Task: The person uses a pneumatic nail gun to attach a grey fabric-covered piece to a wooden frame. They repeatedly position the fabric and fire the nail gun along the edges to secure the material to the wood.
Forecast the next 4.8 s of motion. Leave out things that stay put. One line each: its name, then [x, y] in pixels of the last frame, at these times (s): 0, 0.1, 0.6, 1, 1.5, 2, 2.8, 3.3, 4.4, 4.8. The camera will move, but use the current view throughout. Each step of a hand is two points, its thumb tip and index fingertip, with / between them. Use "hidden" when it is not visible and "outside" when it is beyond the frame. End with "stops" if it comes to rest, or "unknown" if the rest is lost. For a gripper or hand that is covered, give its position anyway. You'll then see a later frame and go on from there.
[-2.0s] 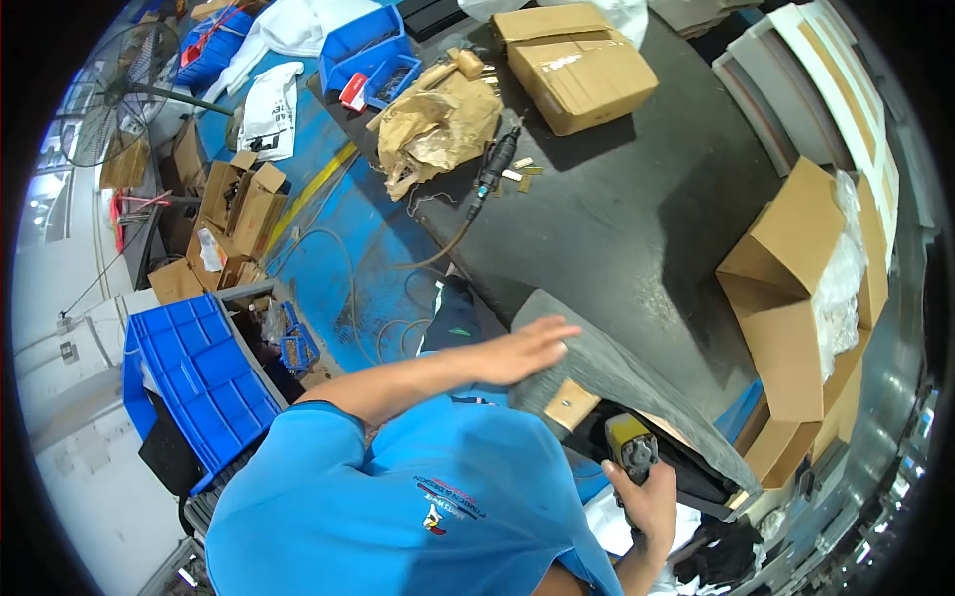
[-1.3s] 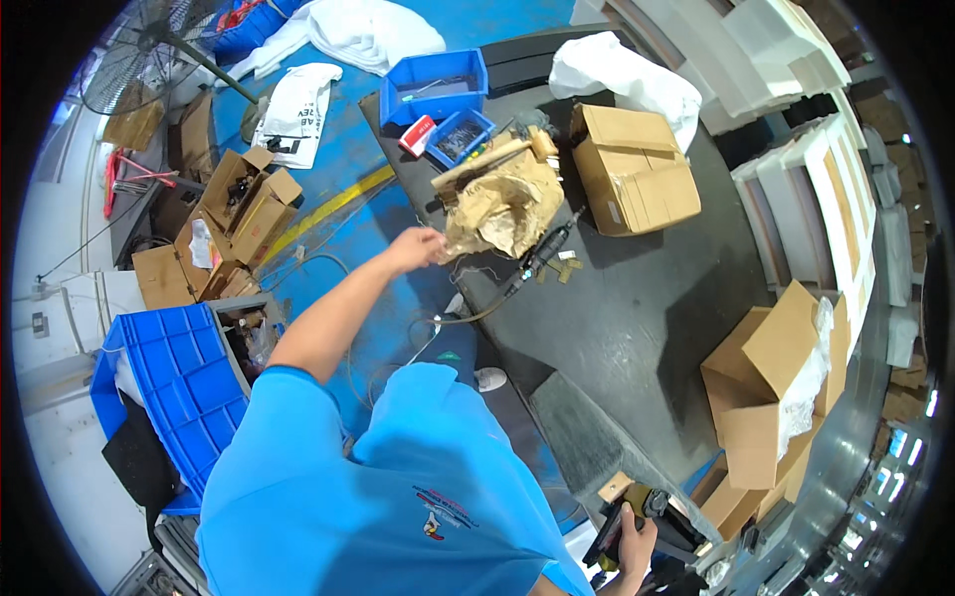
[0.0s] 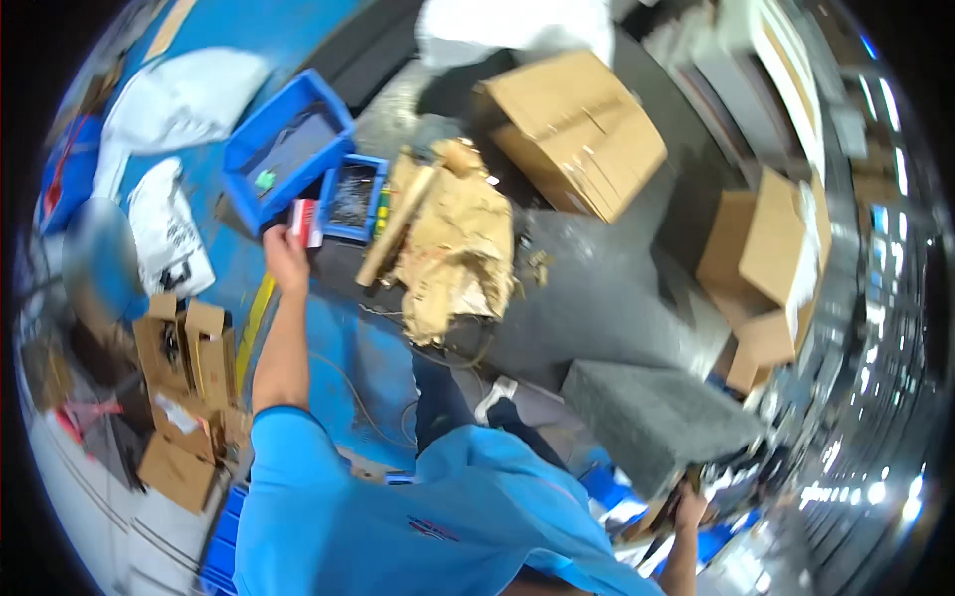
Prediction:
yellow pneumatic nail gun: [686, 483] [688, 490] [714, 515] [719, 515] [720, 509] [730, 509] [739, 500] [714, 484] [733, 471] [726, 470]
grey fabric-covered wooden frame: [671, 429] [671, 429] [671, 429] [671, 429] [671, 429] [671, 429] [671, 429] [687, 440] [697, 456] [674, 436]
dark strip of nails: hidden hidden [699, 455] [706, 516] [735, 501] [729, 506] hidden hidden hidden hidden
left hand: [297, 226]/[292, 221] [300, 241]/[289, 236] [690, 472]/[693, 464] [706, 526]/[692, 528] [733, 508]/[735, 502] [731, 502]/[731, 500] [744, 439]/[734, 433] [716, 423]/[710, 417] [710, 449]/[733, 431] [696, 410]/[686, 403]
right hand: [682, 494]/[681, 495] [678, 492]/[675, 498] [718, 525]/[711, 504] [722, 523]/[716, 507] [724, 527]/[725, 501] [731, 517]/[730, 490] [734, 502]/[731, 494] [712, 482]/[702, 482] [726, 479]/[720, 477] [719, 477]/[713, 473]

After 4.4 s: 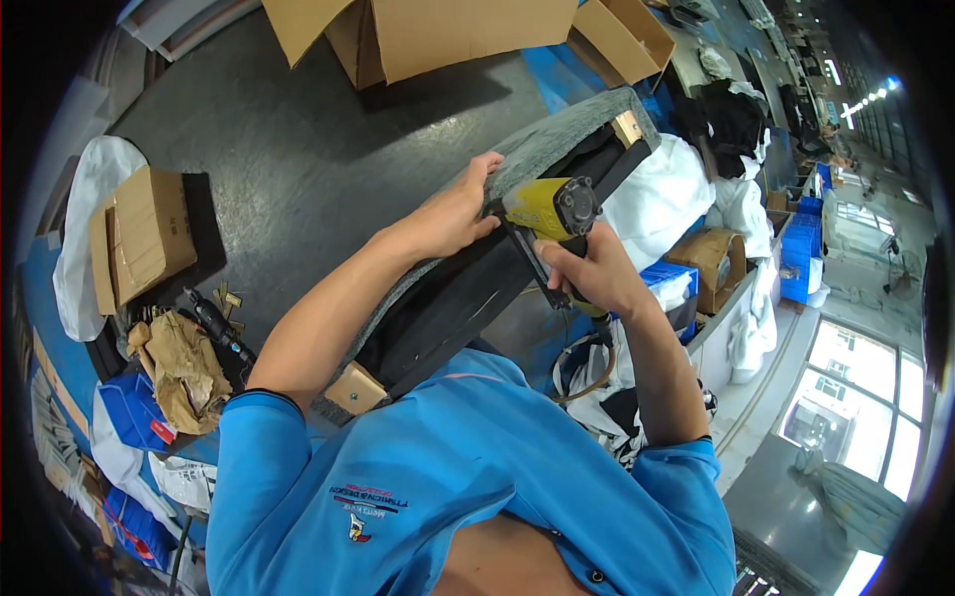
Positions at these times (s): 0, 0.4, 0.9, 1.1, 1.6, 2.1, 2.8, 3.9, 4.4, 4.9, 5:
yellow pneumatic nail gun: [549, 219] [528, 233] [533, 239] [514, 252] [476, 294] [489, 291] [446, 324] [409, 367] [414, 367] [396, 376] [433, 368]
grey fabric-covered wooden frame: [485, 253] [462, 249] [468, 266] [463, 269] [466, 250] [446, 262] [458, 257] [449, 266] stops
left hand: [494, 223]/[498, 161] [416, 210]/[430, 204] [441, 265]/[473, 235] [438, 263]/[450, 236] [435, 297]/[443, 205] [402, 261]/[421, 233] [406, 314]/[408, 224] [372, 361]/[374, 276] [347, 348]/[355, 295] [335, 356]/[355, 301] [324, 347]/[348, 305]
right hand: [539, 250]/[537, 250] [514, 265]/[513, 260] [515, 269]/[511, 263] [502, 283]/[501, 274] [468, 327]/[473, 324] [470, 321]/[470, 316] [436, 361]/[441, 352] [401, 406]/[409, 387] [399, 408]/[406, 391] [395, 418]/[400, 396] [428, 402]/[434, 376]

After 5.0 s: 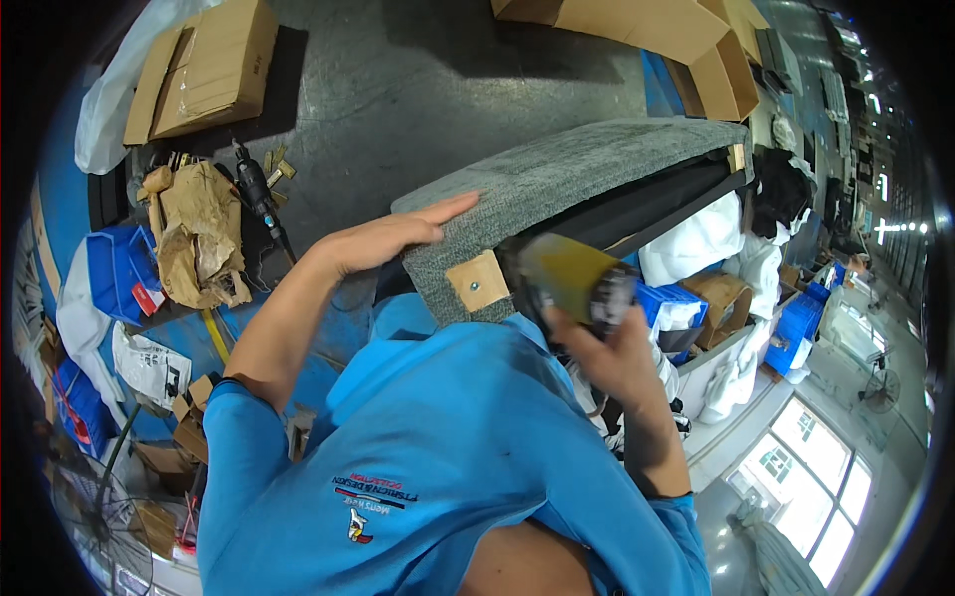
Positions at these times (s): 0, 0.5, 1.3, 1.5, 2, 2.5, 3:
yellow pneumatic nail gun: [571, 283] [638, 251] [652, 231] [655, 226] [766, 265] [726, 273] [730, 201]
grey fabric-covered wooden frame: [575, 201] [587, 193] [603, 198] [601, 205] [587, 217] [623, 226] [613, 184]
left hand: [442, 230]/[470, 199] [479, 193]/[481, 186] [549, 230]/[587, 201] [527, 214]/[560, 197] [546, 278]/[539, 241] [622, 217]/[616, 190] [610, 155]/[605, 145]
right hand: [559, 315]/[564, 293] [623, 235]/[645, 231] [639, 266]/[649, 237] [650, 262]/[655, 224] [759, 267]/[753, 266] [716, 275]/[712, 275] [722, 205]/[716, 204]

